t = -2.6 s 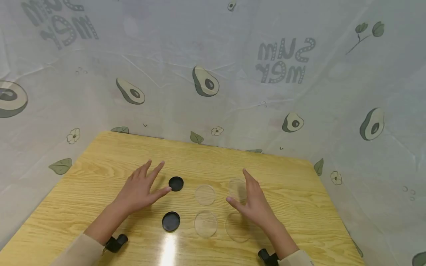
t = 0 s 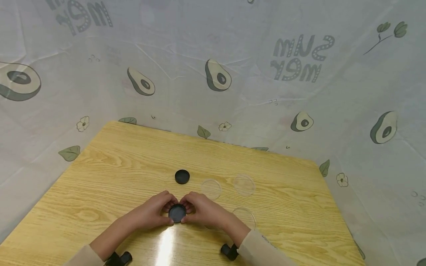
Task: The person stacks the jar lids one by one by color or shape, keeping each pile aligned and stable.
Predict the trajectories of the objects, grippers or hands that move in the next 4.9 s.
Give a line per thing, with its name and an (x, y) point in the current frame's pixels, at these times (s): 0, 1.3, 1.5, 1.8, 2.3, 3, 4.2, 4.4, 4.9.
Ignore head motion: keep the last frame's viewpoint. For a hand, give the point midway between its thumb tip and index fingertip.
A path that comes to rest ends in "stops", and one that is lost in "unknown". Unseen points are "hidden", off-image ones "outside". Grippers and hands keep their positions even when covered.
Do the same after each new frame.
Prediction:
larger black jar lid: (177, 214) (170, 233) stops
left hand: (181, 214) (174, 234) (174, 235) (174, 234) (173, 215) (174, 173) (186, 178) stops
right hand: (184, 213) (178, 234) (178, 235) (178, 235) (184, 220) (197, 175) (191, 177) stops

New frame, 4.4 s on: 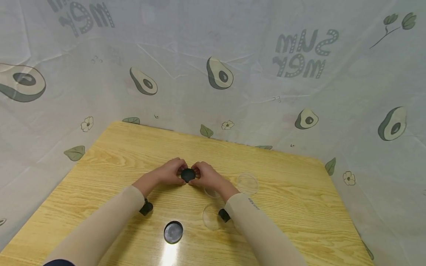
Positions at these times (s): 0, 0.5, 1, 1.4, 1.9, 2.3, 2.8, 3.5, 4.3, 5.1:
smaller black jar lid: (188, 175) (188, 175) (188, 175) (187, 175) (185, 185) (181, 195) (176, 214) (173, 230) (173, 233) (174, 233)
left hand: (190, 176) (191, 177) (191, 177) (191, 178) (189, 186) (186, 197) (182, 217) (179, 232) stops
right hand: (194, 176) (194, 176) (194, 176) (194, 177) (191, 185) (188, 196) (183, 216) (179, 231) (180, 233) (181, 235)

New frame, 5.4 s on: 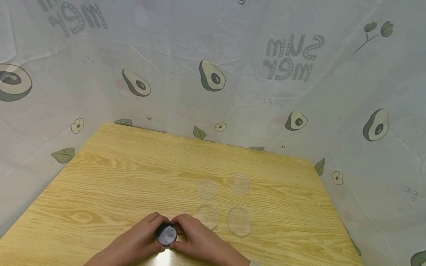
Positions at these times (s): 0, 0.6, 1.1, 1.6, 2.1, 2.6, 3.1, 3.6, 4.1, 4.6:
left hand: (173, 235) (174, 236) (175, 236) (174, 236) (175, 236) (175, 237) (174, 236) (186, 222) (199, 217) (204, 219)
right hand: (173, 236) (173, 236) (173, 236) (172, 236) (173, 237) (173, 237) (174, 233) (189, 226) (215, 214) (215, 215)

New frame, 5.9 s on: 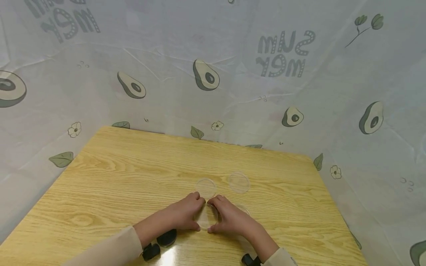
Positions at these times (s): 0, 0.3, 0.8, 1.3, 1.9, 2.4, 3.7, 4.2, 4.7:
larger clear jar lid: (206, 216) (206, 216) (206, 216) (208, 224) (208, 233) (208, 237) stops
left hand: (205, 219) (205, 219) (205, 220) (207, 227) (208, 237) stops
right hand: (211, 217) (211, 217) (210, 218) (212, 225) (213, 235) stops

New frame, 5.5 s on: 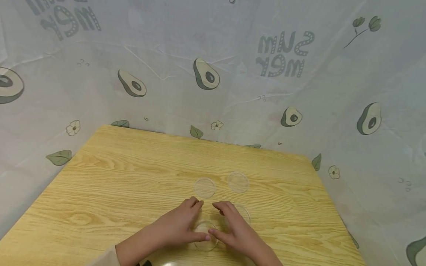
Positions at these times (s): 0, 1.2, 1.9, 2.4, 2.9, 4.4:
left hand: (210, 218) (205, 186) (207, 188) stops
right hand: (215, 216) (217, 188) (212, 187) stops

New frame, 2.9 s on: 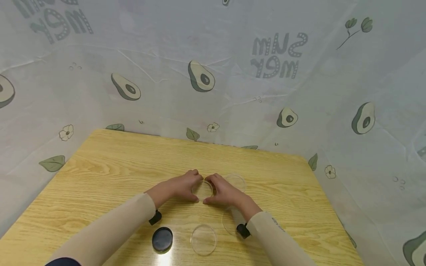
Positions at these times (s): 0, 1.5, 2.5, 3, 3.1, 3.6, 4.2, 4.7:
smaller clear jar lid: (202, 191) (203, 191) (204, 207) (205, 223) (206, 226) (205, 234) (205, 238) (205, 239)
left hand: (205, 191) (205, 191) (207, 207) (208, 225) (207, 228) (207, 238) (207, 241) (207, 243)
right hand: (208, 191) (208, 191) (210, 206) (211, 222) (211, 226) (209, 235) (208, 239) (208, 240)

